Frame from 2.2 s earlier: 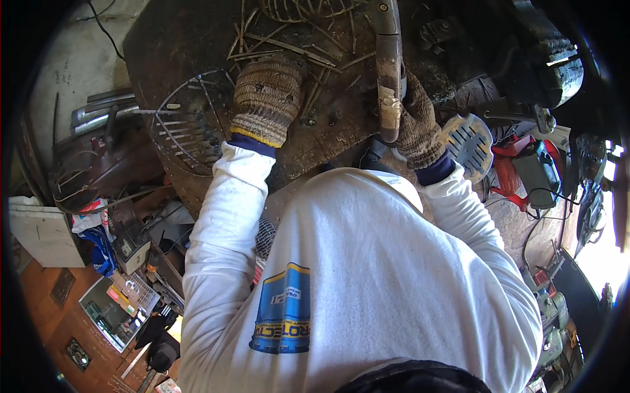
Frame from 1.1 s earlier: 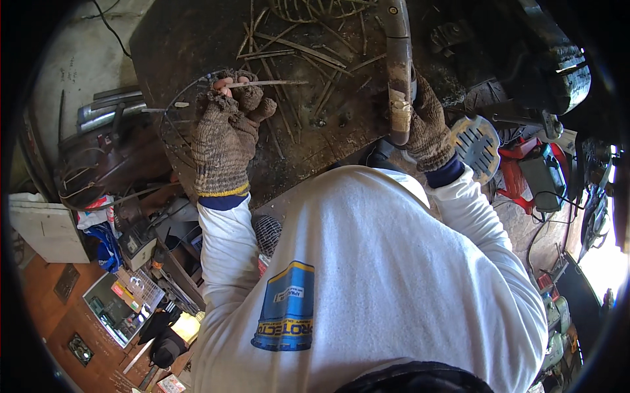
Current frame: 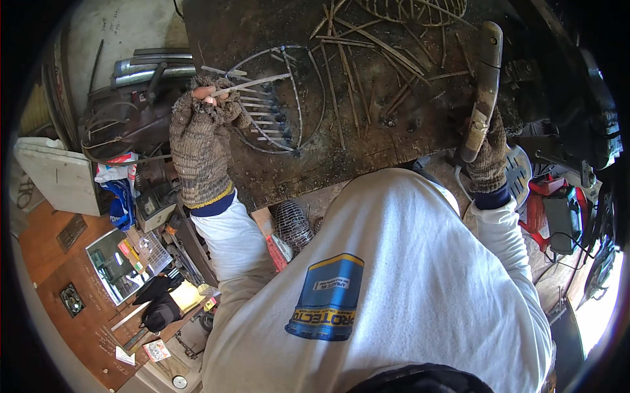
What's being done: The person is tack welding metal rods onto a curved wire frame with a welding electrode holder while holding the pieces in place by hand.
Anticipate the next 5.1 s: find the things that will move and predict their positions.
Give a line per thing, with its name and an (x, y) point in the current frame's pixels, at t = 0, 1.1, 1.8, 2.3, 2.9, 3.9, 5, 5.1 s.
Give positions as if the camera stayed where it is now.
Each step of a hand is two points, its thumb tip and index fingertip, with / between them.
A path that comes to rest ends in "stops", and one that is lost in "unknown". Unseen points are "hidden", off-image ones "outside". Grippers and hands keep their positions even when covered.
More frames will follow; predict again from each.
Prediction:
short thin metal rod: (250, 84) (351, 166) (263, 86) (277, 74) stops
left hand: (203, 105)/(207, 90) (324, 139)/(330, 130) (243, 82)/(240, 75) (266, 74)/(258, 64) (272, 74)/(267, 65) stops

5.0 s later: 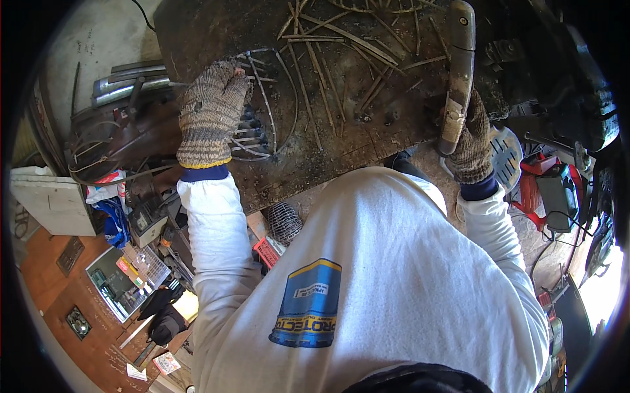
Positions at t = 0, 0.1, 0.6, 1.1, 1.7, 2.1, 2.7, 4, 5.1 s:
welding electrode holder: (460, 78) (460, 77) (460, 78) (460, 79) (457, 81) (459, 78) (470, 83) (482, 89) (481, 89)
right hand: (440, 110)/(449, 83) (439, 109)/(448, 84) (440, 109)/(448, 82) (440, 109)/(448, 84) (439, 109)/(448, 83) (438, 113)/(445, 84) (449, 116)/(453, 92) (444, 126)/(464, 106) (472, 116)/(462, 101)

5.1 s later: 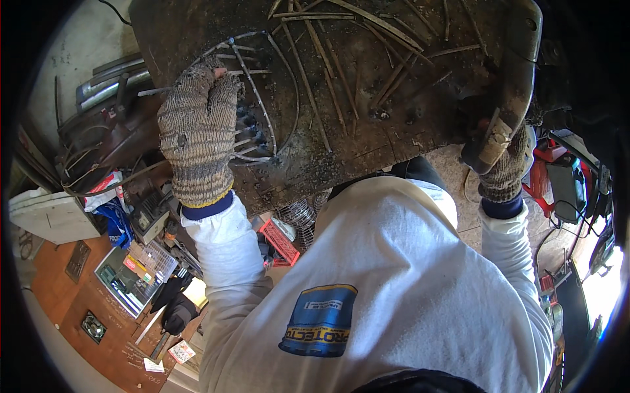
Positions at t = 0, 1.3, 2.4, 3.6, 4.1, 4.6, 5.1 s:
welding electrode holder: (516, 88) (438, 104) (390, 105) (383, 104) (382, 103) (394, 100) (389, 105)
right hand: (504, 118)/(492, 97) (434, 153)/(451, 100) (410, 154)/(419, 106) (403, 154)/(409, 104) (407, 150)/(404, 104) (406, 159)/(408, 112) (401, 160)/(409, 110)

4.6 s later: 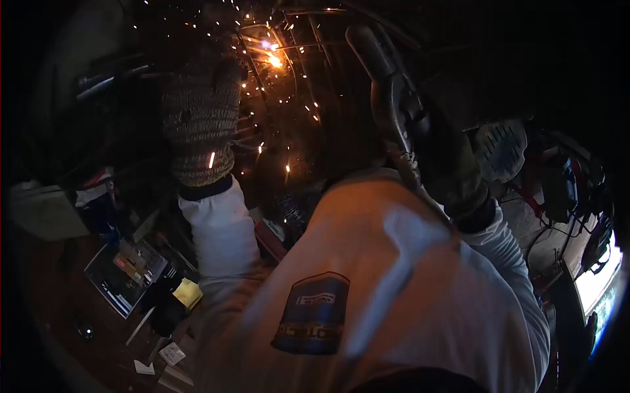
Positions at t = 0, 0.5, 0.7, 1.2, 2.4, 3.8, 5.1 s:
welding electrode holder: (391, 93) (386, 98) (381, 104) (356, 140) (353, 138) (353, 133) (467, 75)
left hand: (227, 70)/(224, 56) (236, 61)/(224, 52) (236, 61)/(223, 52) (237, 60)/(227, 50) (231, 70)/(217, 48) (236, 60)/(223, 49) (225, 63)/(218, 50)
right hand: (402, 150)/(404, 105) (397, 152)/(405, 104) (397, 155)/(406, 105) (397, 171)/(399, 110) (392, 156)/(391, 108) (391, 162)/(392, 101) (447, 113)/(469, 76)

